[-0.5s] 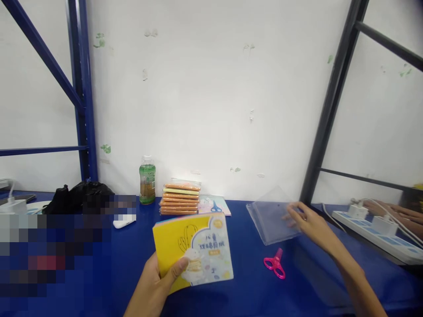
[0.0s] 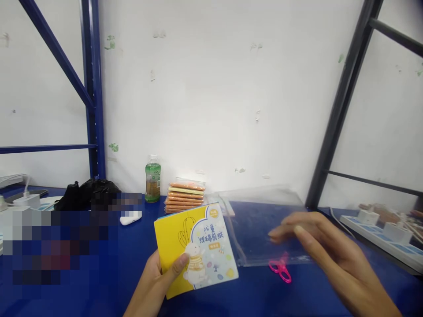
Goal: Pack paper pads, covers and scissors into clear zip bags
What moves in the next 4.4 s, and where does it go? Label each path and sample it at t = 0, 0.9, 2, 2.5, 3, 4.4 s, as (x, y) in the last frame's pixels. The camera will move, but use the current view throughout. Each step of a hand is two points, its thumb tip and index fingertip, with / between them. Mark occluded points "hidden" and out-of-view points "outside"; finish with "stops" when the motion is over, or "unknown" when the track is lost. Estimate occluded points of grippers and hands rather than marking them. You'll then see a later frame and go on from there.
clear zip bag: (266, 227) (264, 238) (269, 237) (271, 239) (263, 226) (271, 244)
right hand: (292, 229)/(280, 228) (277, 238)/(268, 228) (283, 231)/(274, 222) (279, 233)/(273, 236) (278, 220)/(271, 209) (282, 235)/(274, 229)

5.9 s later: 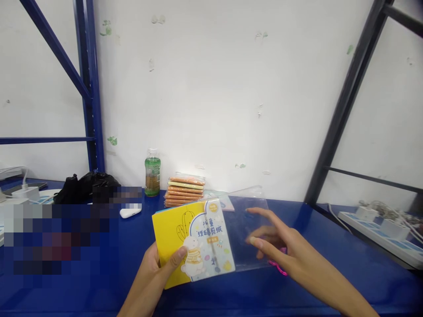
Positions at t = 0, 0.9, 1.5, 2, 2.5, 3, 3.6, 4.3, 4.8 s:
yellow paper pad with pale blue cover: (194, 244) (234, 202) (224, 250) (223, 251) (225, 251) (227, 253) (224, 253) (226, 252) (227, 255)
clear zip bag: (240, 231) (225, 243) (218, 249) (217, 249) (219, 249) (220, 251) stops
pink scissors: (280, 264) (280, 264) (280, 264) (271, 243) (264, 212) (253, 223) (229, 238) (222, 258) (220, 261)
left hand: (187, 242)/(185, 237) (206, 212)/(187, 186) (205, 211)/(203, 209) (205, 213)/(204, 210) (207, 219)/(207, 211) (206, 234)/(214, 217) (208, 231)/(213, 217) (207, 226)/(207, 226) (200, 229)/(188, 243)
right hand: (254, 233)/(251, 208) (244, 220)/(230, 209) (262, 237)/(254, 225) (265, 248)/(272, 251) (266, 217)/(259, 215) (246, 225)/(260, 223) (230, 239)/(228, 238) (246, 228)/(244, 230) (245, 226)/(264, 234)

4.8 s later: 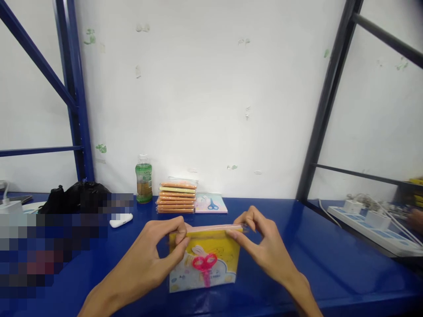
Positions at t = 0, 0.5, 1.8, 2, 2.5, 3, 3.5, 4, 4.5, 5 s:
yellow paper pad with pale blue cover: (205, 260) (222, 247) (205, 201) stops
clear zip bag: (205, 258) (225, 247) (211, 201) stops
pink scissors: (205, 266) (223, 253) (209, 201) stops
light blue paper pad: hidden hidden (186, 185) (197, 197) (196, 227) (206, 232) (177, 238) (189, 245) (173, 235) (187, 233)
orange and white cover: hidden hidden (186, 186) (194, 205) (204, 231) (212, 235) (190, 243) (201, 250) (186, 240) (202, 239)
orange scissors: hidden hidden (194, 182) (208, 190) (211, 222) (216, 228) (191, 239) (200, 249) (189, 239) (200, 236)
clear zip bag: hidden hidden (188, 184) (199, 197) (197, 227) (205, 232) (177, 239) (211, 251) (256, 231) (255, 238)
left hand: (187, 235)/(175, 250) (175, 217)/(172, 216) (146, 212)/(153, 218) (160, 205)/(161, 195) (186, 216)/(185, 213) (193, 221)/(191, 233) (181, 225)/(168, 230) (183, 232)/(170, 239) (173, 225)/(160, 230) (180, 225)/(173, 227)
right hand: (232, 229)/(250, 235) (238, 215)/(237, 220) (201, 183)/(201, 184) (220, 191)/(219, 192) (223, 216)/(215, 212) (225, 219)/(218, 215) (227, 222)/(227, 241) (228, 241)/(236, 251) (268, 215)/(273, 221) (208, 231)/(211, 247)

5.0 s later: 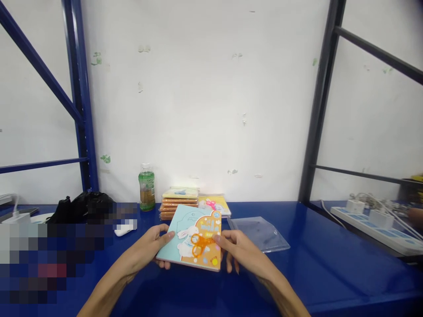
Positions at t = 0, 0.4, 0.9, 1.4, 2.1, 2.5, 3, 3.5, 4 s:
light blue paper pad: (189, 236) (163, 239) (146, 245) (129, 252) stops
orange scissors: (203, 241) (219, 235) (217, 239) (217, 239) (217, 239) (217, 239) (217, 239) (217, 239) hidden
light green paper pad: (180, 192) (180, 192) (180, 192) (195, 195) (200, 238) (214, 234) (182, 234) (185, 226) (167, 242)
yellow and white rabbit cover: hidden hidden hidden (201, 195) (214, 236) (228, 233) (195, 237) (198, 228) (228, 255)
blue scissors: (180, 191) (180, 191) (180, 191) (196, 198) (209, 235) (225, 228) (199, 240) (223, 284) (223, 284)
clear zip bag: (180, 192) (180, 192) (180, 192) (195, 195) (200, 237) (213, 233) (250, 217) (257, 220) (257, 220)
left hand: (183, 230)/(175, 234) (163, 231)/(153, 234) (140, 226)/(129, 241) (151, 218)/(150, 222) (186, 225)/(186, 219) (190, 226)/(191, 237) (177, 230)/(174, 229) (173, 225)/(175, 223) (156, 236)/(157, 226)
right hand: (210, 235)/(213, 252) (223, 227)/(229, 243) (199, 200)/(204, 206) (208, 195)/(209, 201) (216, 224)/(210, 229) (227, 217)/(224, 226) (257, 209)/(255, 213) (240, 214)/(235, 223) (237, 236)/(242, 256)

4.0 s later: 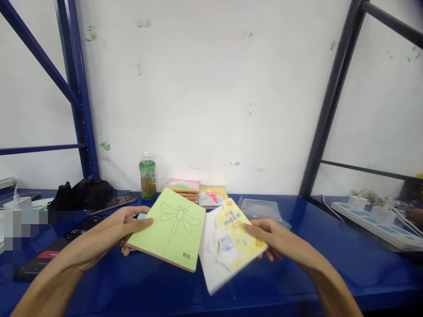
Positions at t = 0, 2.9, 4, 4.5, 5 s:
light green paper pad: (169, 229) hidden (205, 218) (199, 221) (193, 238)
yellow and white rabbit cover: (230, 244) (228, 253) (218, 225) (211, 228) (204, 243)
right hand: (240, 226)/(244, 245) (234, 222)/(249, 239) (224, 211)/(215, 213) (217, 219)/(210, 212) (207, 240)/(202, 228)

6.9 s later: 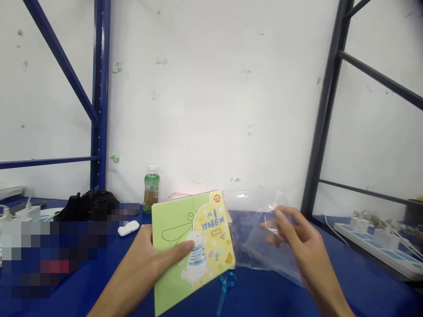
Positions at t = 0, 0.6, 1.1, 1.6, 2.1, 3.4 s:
yellow and white rabbit cover: (210, 242) (205, 234) (208, 239) (209, 240) (208, 238) (212, 252)
clear zip bag: (252, 227) (254, 229) (262, 224) (264, 219) (262, 216) (255, 240)
left hand: (198, 241)/(191, 224) (196, 233)/(185, 210) (200, 239)/(188, 210) (198, 244)/(189, 225) (197, 243)/(189, 226) (198, 244)/(185, 209)
right hand: (277, 213)/(273, 213) (272, 215)/(263, 214) (281, 214)/(274, 211) (284, 211)/(277, 207) (282, 211)/(276, 208) (270, 218)/(260, 221)

